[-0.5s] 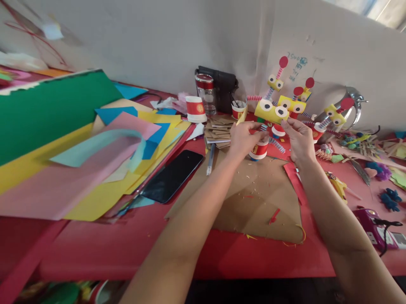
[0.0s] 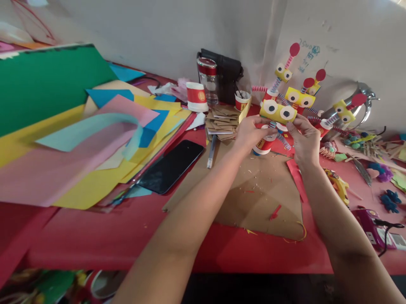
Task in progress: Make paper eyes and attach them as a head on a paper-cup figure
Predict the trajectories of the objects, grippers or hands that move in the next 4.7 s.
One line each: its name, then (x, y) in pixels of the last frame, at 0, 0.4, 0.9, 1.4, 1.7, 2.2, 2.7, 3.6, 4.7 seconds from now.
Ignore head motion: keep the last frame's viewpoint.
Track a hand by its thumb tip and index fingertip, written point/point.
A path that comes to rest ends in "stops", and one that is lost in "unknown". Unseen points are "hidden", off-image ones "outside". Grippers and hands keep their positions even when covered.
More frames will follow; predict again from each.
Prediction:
right hand: (285, 122)/(283, 123) (284, 126)/(282, 125) (283, 127)/(282, 130) (283, 126)/(281, 128) (282, 126)/(279, 129) (282, 127)/(279, 127) (278, 123)/(278, 118) (278, 124)/(274, 127) (282, 124)/(277, 121)

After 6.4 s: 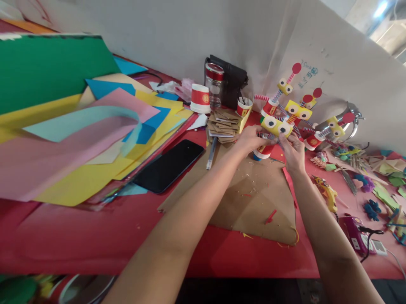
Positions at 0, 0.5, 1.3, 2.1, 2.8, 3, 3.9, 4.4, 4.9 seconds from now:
left hand: (277, 144)/(270, 134) (278, 144)/(273, 130) (276, 139)/(272, 134) (271, 139)/(271, 137) (273, 138)/(270, 136) (272, 139)/(270, 136) (268, 148)/(265, 130) (265, 158)/(253, 148) (269, 155)/(259, 141)
right hand: (279, 133)/(274, 139) (277, 136)/(273, 138) (278, 137)/(275, 136) (278, 132)/(275, 133) (278, 134)/(274, 134) (277, 136)/(274, 137) (285, 132)/(284, 131) (290, 126)/(295, 116) (286, 127)/(284, 120)

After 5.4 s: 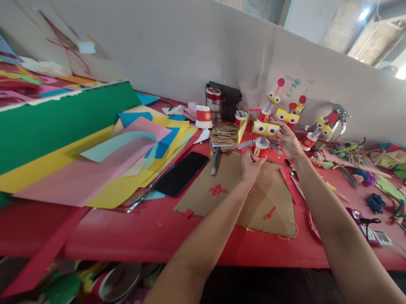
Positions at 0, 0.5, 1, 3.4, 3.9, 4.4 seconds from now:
right hand: (275, 131)/(271, 124) (276, 129)/(276, 121) (302, 136)/(299, 136) (253, 201)/(244, 201) (295, 173)/(286, 170) (276, 150)/(270, 146)

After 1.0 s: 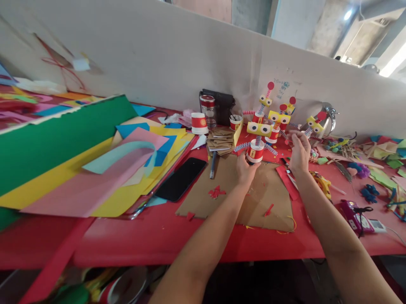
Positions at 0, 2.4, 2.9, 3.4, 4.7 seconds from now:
right hand: (292, 134)/(290, 134) (251, 200)/(243, 200) (287, 169)/(280, 167) (271, 150)/(265, 147) (271, 175)/(268, 175)

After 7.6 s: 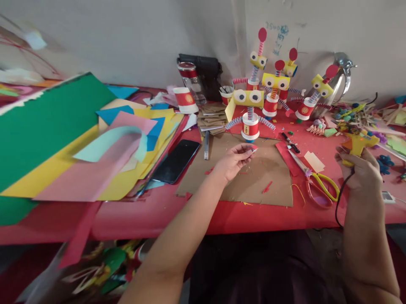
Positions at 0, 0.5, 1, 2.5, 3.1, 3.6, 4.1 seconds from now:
yellow hot glue gun: (357, 142) (287, 149) (283, 152) (337, 144) (286, 158) (285, 158) hidden
right hand: (336, 150)/(347, 150) (286, 156)/(284, 163) (280, 160)/(282, 166) (328, 148)/(331, 153) (283, 171)/(280, 169) (281, 171)/(281, 169) unknown

